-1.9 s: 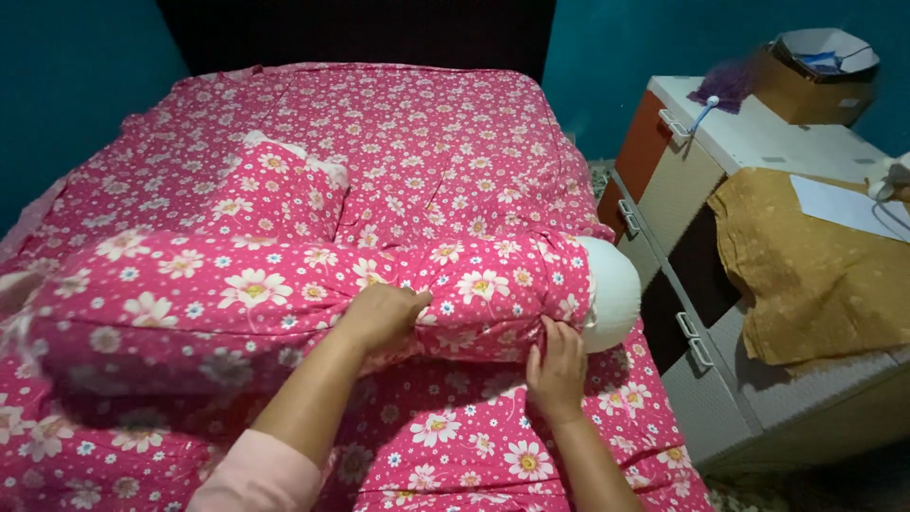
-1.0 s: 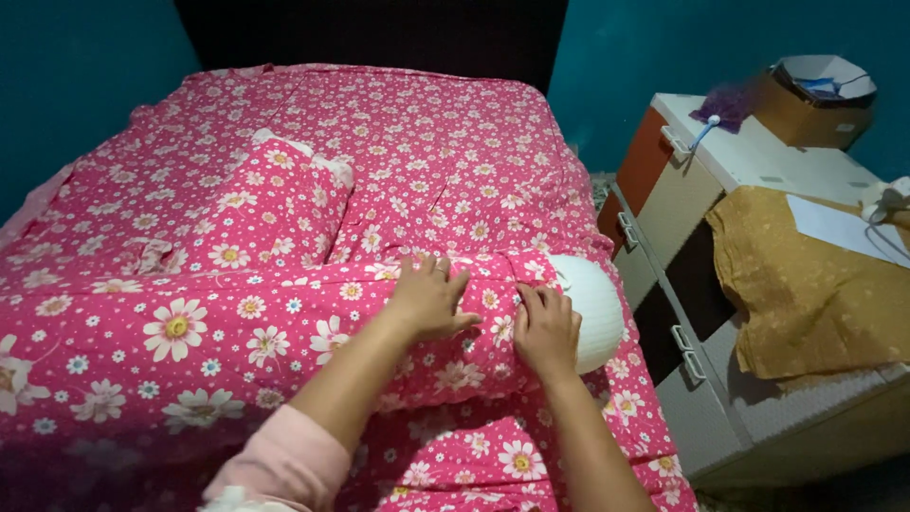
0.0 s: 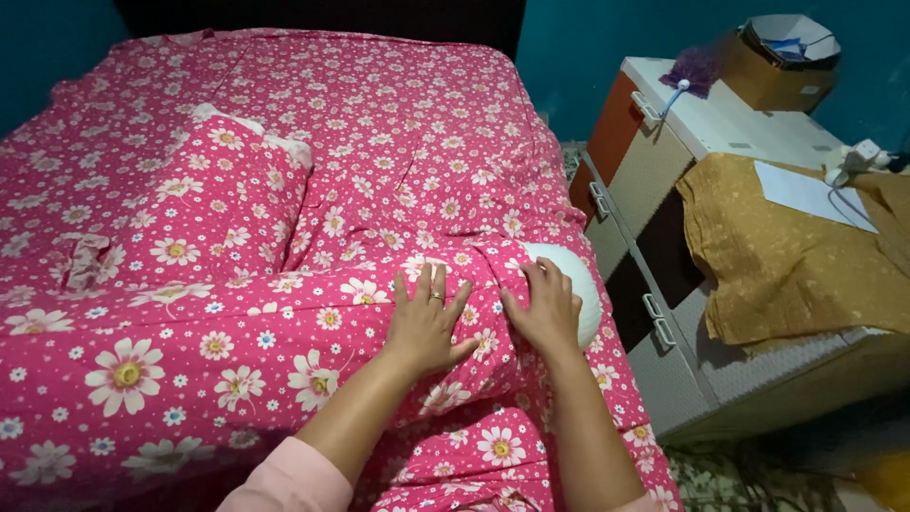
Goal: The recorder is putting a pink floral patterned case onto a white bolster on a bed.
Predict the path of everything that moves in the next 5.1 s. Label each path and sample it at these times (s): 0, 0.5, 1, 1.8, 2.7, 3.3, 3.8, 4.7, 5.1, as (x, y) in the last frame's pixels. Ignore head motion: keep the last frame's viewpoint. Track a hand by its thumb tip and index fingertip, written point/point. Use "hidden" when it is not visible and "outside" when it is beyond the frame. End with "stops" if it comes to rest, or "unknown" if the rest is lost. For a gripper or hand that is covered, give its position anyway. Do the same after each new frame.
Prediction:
pink floral bolster case: (270, 363) (265, 367) (268, 374) (260, 394) (262, 355) (270, 331) (272, 324) (259, 328) (257, 295)
white bolster: (576, 287) (572, 286) (579, 286) (589, 314) (584, 292) (562, 272) (558, 258) (558, 267) (550, 244)
left hand: (480, 341)/(468, 278) (484, 340)/(478, 285) (473, 333)/(453, 278) (487, 374)/(476, 314) (454, 346)/(446, 293) (460, 312)/(451, 261) (471, 310)/(459, 254) (401, 372)/(410, 319) (405, 329)/(390, 258)
right hand: (503, 295)/(526, 268) (522, 288)/(535, 272) (517, 290)/(538, 271) (521, 277)/(522, 266) (531, 254)/(532, 245) (510, 312)/(532, 283) (525, 300)/(537, 281) (528, 301)/(539, 298) (522, 303)/(528, 285)

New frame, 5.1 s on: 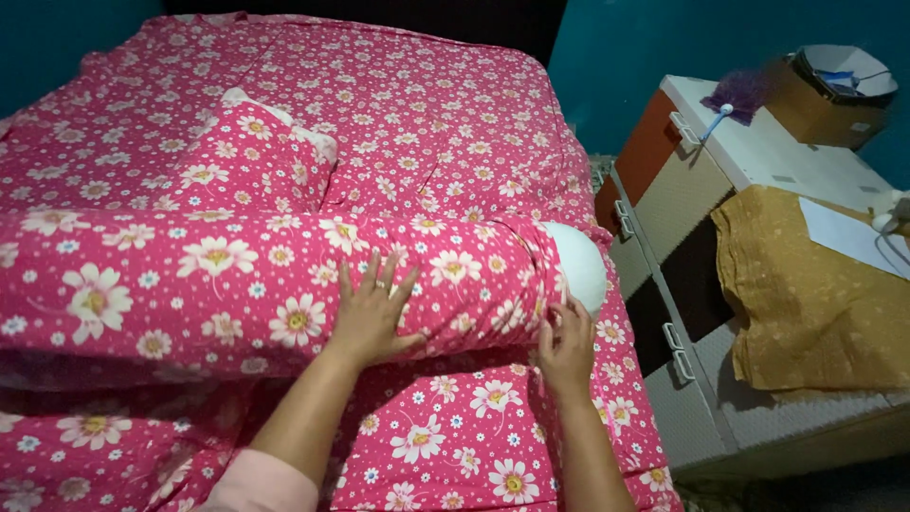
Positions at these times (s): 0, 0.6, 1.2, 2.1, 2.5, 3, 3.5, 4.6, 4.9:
pink floral bolster case: (284, 292) (303, 290) (290, 294) (270, 293) (282, 324) (270, 309) (279, 291) (290, 294) (289, 294)
white bolster: (580, 267) (580, 267) (581, 266) (587, 279) (623, 317) (607, 326) (590, 301) stops
left hand: (426, 340)/(417, 266) (455, 339)/(460, 262) (452, 349)/(456, 279) (364, 334)/(376, 315) (332, 332)/(349, 302) (450, 318)/(449, 275) (485, 310)/(477, 264) stops
right hand: (545, 324)/(553, 306) (534, 312)/(546, 300) (551, 318)/(563, 312) (552, 327)/(556, 322) (572, 318)/(582, 316) (551, 295)/(560, 292) (552, 320)/(553, 319) (553, 333)/(566, 327) (553, 338)/(565, 332)

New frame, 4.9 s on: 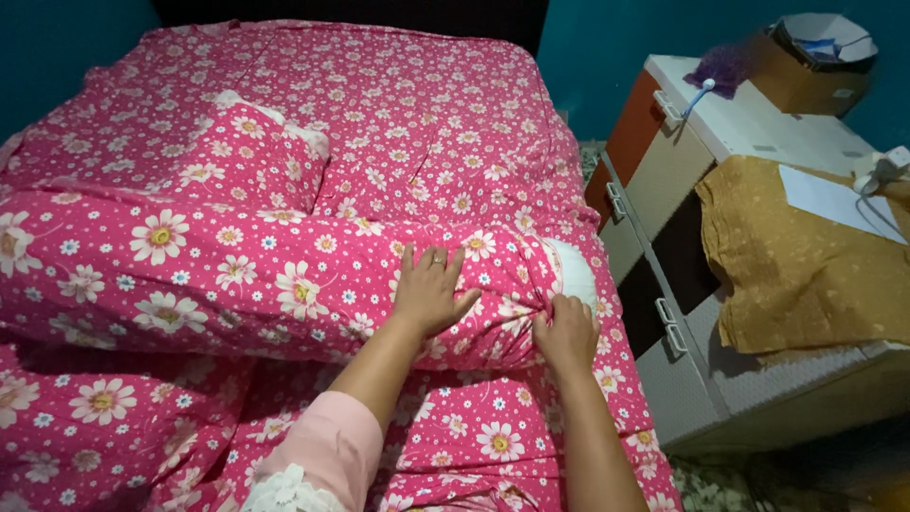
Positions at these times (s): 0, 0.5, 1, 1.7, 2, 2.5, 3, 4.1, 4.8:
pink floral bolster case: (282, 282) (274, 295) (275, 295) (277, 297) (277, 299) (283, 271) (280, 262) (270, 291) (268, 305)
white bolster: (576, 273) (586, 288) (579, 301) (563, 283) (584, 306) (575, 269) (574, 279) (584, 312) (587, 312)
left hand: (478, 290)/(457, 246) (477, 318)/(462, 270) (492, 323)/(489, 283) (474, 357)/(476, 312) (436, 394)/(443, 327) (445, 327)/(442, 263) (440, 311)/(433, 253) (366, 322)/(402, 283) (381, 314)/(399, 265)
right hand: (541, 314)/(554, 308) (509, 285)/(541, 262) (528, 298)/(536, 278) (536, 290)/(547, 286) (539, 278)/(550, 274) (559, 308)/(558, 305) (513, 312)/(525, 287) (511, 323)/(531, 297) (518, 302)/(524, 284)

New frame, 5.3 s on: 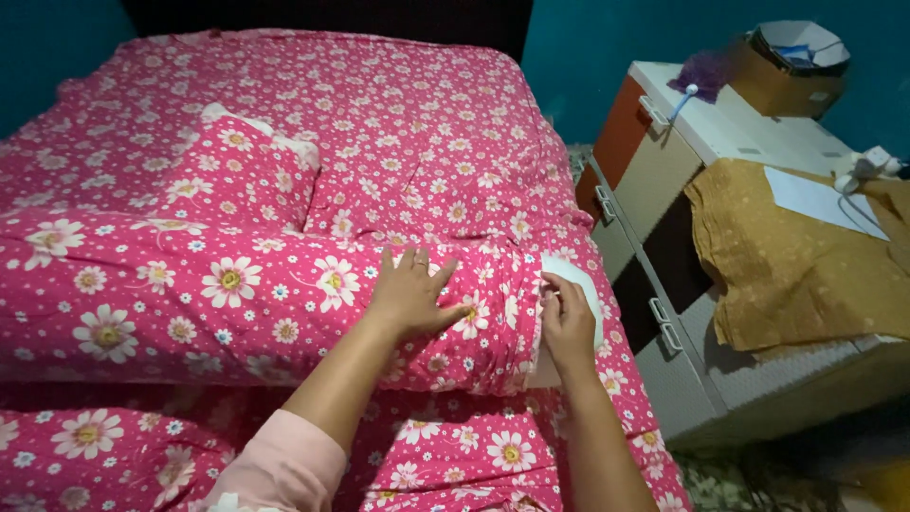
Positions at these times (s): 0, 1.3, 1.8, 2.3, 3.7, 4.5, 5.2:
pink floral bolster case: (277, 306) (277, 304) (272, 325) (276, 319) (286, 286) (285, 279) (301, 310)
white bolster: (577, 292) (585, 297) (591, 315) (596, 331) (572, 299) (570, 292) (632, 334)
left hand: (473, 311)/(455, 255) (473, 328)/(457, 268) (472, 363)/(454, 299) (480, 370)/(474, 307) (457, 288)/(444, 248) (411, 318)/(424, 280) (457, 332)/(452, 308)
right hand: (550, 293)/(546, 276) (532, 310)/(544, 307) (507, 295)/(525, 269) (531, 303)/(533, 293) (513, 346)/(516, 329) (513, 331)/(516, 312) (556, 335)/(562, 303)

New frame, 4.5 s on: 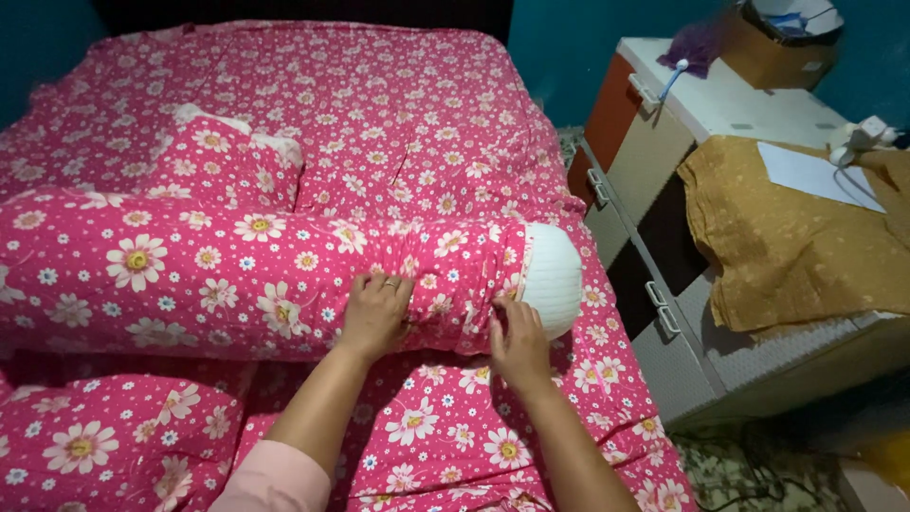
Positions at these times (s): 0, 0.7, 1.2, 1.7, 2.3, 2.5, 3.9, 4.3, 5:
pink floral bolster case: (263, 282) (278, 312) (296, 288) (297, 287) (306, 287) (297, 288) (310, 282) (317, 281) (339, 285)
white bolster: (552, 277) (611, 315) (608, 324) (609, 327) (609, 317) (624, 333) (603, 338) stops
left hand: (396, 314)/(406, 275) (438, 324)/(432, 301) (497, 346)/(493, 265) (498, 346)/(495, 265) (497, 349)/(486, 270) (496, 355)/(482, 275) (489, 308)/(483, 262) (420, 346)/(416, 269) (356, 312)/(361, 299)
right hand: (496, 320)/(499, 301) (536, 321)/(540, 288) (531, 321)/(546, 289) (546, 329)/(551, 312) (566, 327)/(578, 317) (543, 294)/(569, 264) (494, 346)/(504, 306) (493, 333)/(502, 291) (495, 330)/(506, 288)

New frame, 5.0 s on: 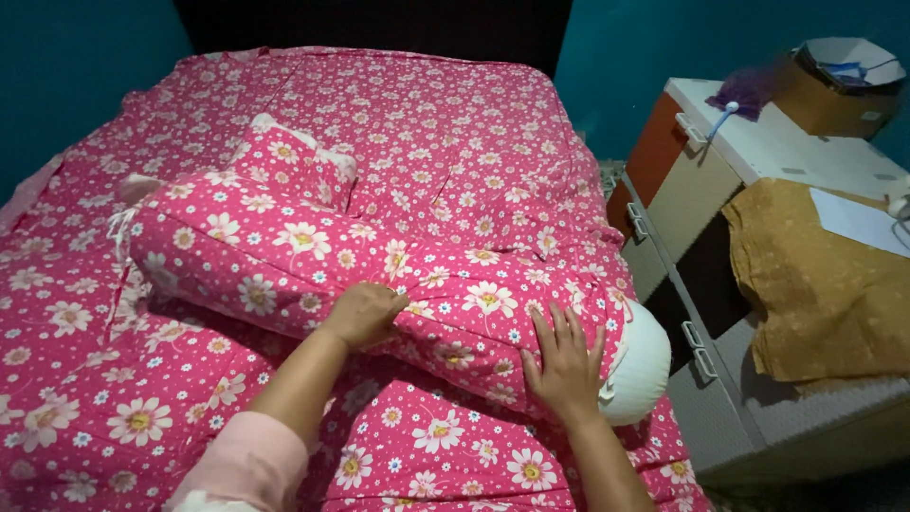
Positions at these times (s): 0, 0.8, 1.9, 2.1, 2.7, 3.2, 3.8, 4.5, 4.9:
pink floral bolster case: (377, 292) (272, 337) (299, 342) (301, 345) (296, 346) (298, 349) (303, 353) (298, 353) (321, 330)
white bolster: (637, 363) (582, 311) (577, 292) (575, 288) (574, 285) (588, 308) (603, 317) (597, 324) (576, 298)
left hand: (389, 319)/(395, 307) (321, 301)/(310, 291) (486, 335)/(461, 276) (486, 337)/(461, 278) (486, 341)/(465, 281) (485, 342)/(465, 282) (490, 353)/(470, 291) (499, 405)/(504, 336) (486, 372)/(488, 285)
right hand: (524, 349)/(538, 309) (482, 299)/(486, 273) (566, 326)/(565, 314) (549, 328)/(555, 299) (552, 318)/(558, 306) (525, 306)/(531, 299) (529, 281)/(544, 279) (531, 276)/(533, 272) (593, 288)/(583, 281)

